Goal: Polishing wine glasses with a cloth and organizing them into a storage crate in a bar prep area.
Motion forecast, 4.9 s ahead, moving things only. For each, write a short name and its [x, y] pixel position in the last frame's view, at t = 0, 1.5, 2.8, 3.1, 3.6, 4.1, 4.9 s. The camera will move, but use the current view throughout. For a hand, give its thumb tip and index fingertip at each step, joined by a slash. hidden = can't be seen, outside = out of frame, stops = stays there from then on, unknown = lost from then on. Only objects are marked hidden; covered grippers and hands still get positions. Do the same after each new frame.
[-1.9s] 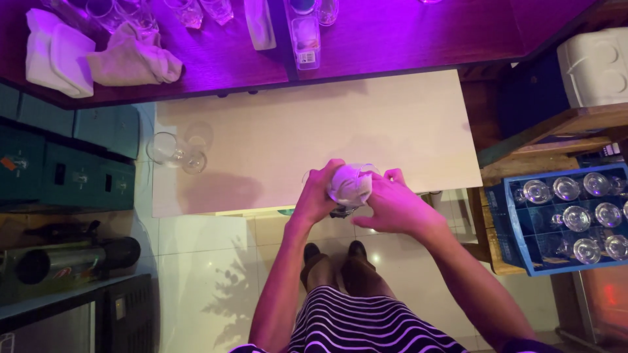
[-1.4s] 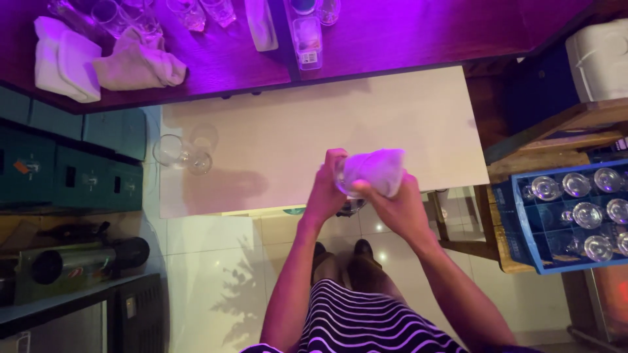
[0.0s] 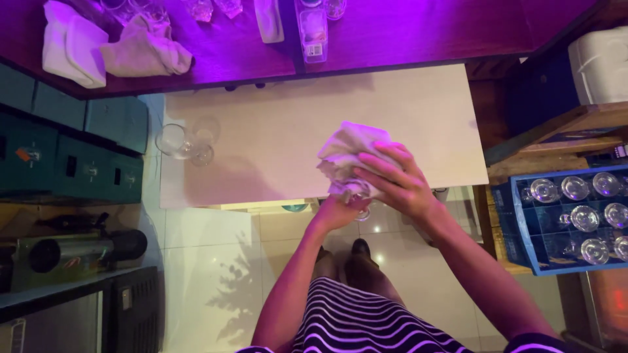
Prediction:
light grey polishing cloth: [351, 159] [344, 210] stops
clear wine glass: [357, 201] [266, 187] [226, 159] [236, 150] [231, 149] [236, 142] [194, 131]
clear wine glass: [181, 143] [181, 143] [181, 143] [204, 152] [198, 150] [205, 148] [155, 129]
left hand: [367, 200]/[365, 194] [318, 186]/[291, 159] [240, 170]/[218, 168] [249, 160]/[231, 154] [246, 162]/[233, 152] [249, 161]/[239, 153] [250, 173]/[243, 164]
right hand: [364, 192]/[354, 171] [301, 194]/[310, 147] [278, 165]/[291, 131] [284, 155]/[287, 137] [279, 156]/[280, 141] [283, 154]/[282, 141] [279, 157]/[286, 138]

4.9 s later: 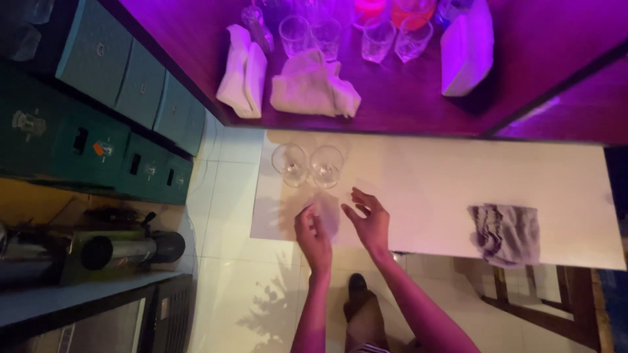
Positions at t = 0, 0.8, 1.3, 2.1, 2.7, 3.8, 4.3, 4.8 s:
left hand: [316, 216]/[310, 206] [439, 238]/[433, 225] [541, 297]/[533, 277] outside outside outside outside outside
right hand: [345, 206]/[355, 189] [464, 256]/[492, 237] [566, 328]/[607, 308] outside outside outside outside outside

